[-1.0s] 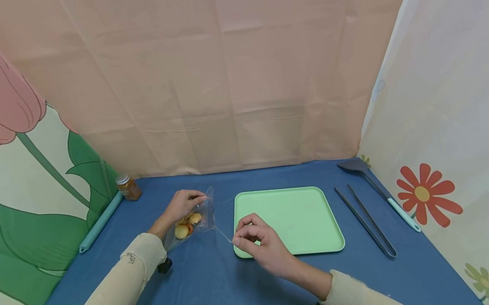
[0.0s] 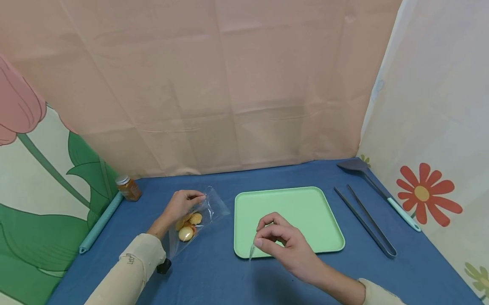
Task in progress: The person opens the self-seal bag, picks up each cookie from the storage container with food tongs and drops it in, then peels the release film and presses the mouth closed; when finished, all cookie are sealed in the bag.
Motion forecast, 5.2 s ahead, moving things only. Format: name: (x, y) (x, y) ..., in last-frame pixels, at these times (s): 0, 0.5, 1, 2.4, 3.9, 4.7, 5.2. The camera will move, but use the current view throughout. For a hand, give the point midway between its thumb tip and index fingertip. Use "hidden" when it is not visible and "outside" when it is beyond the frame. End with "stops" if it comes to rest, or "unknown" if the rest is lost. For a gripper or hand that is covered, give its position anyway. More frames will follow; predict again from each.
thin clear release film strip: (251, 252) (330, 232) (351, 219) (340, 212) (341, 217) stops
left hand: (202, 198) (202, 199) (203, 199) (203, 199) (201, 199) (200, 199) (178, 189)
right hand: (255, 243) (330, 204) (346, 200) (327, 188) (206, 222) (205, 218) (203, 214)

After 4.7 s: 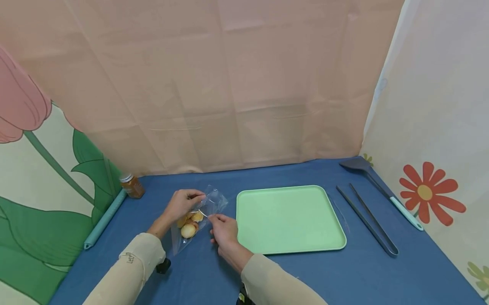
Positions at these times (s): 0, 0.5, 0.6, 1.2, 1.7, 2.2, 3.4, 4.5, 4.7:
clear plastic bag of cookies: (196, 218) (191, 215) (192, 214) (212, 192) (249, 185) (257, 191) (257, 181) stops
left hand: (202, 197) (180, 187) (179, 187) (181, 171) (216, 179) (223, 172) (226, 160) stops
right hand: (207, 215) (205, 212) (204, 210) (228, 180) (265, 173) (276, 166) (281, 153) (285, 153) (286, 153)

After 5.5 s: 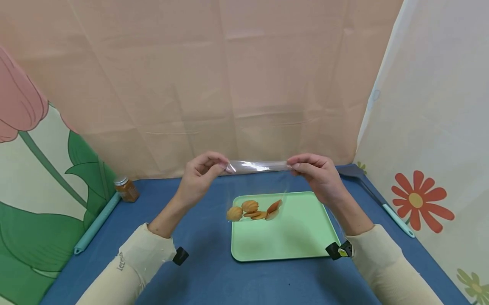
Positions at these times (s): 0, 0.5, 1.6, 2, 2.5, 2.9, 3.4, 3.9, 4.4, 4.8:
left hand: (224, 166) (223, 166) (236, 169) (240, 170) (240, 178) (245, 176) (244, 178) (244, 177) (241, 177) (239, 176)
right hand: (289, 164) (289, 162) (290, 165) (290, 166) (259, 175) (248, 178) (247, 180) (248, 180) (252, 184) (258, 185)

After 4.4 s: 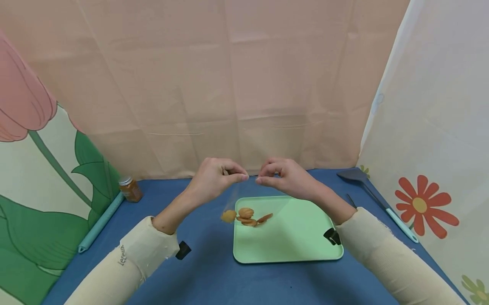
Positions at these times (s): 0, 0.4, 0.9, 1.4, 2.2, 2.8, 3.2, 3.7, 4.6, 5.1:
clear plastic bag of cookies: (256, 200) (255, 200) (254, 200) (251, 199) (250, 198) (251, 197) (253, 198) (258, 194) (239, 198) (194, 227)
left hand: (244, 178) (242, 177) (239, 177) (236, 175) (232, 174) (230, 173) (230, 174) (228, 173) (204, 184) (161, 211)
right hand: (255, 185) (261, 186) (268, 189) (273, 189) (278, 191) (282, 187) (283, 186) (284, 176) (259, 175) (220, 211)

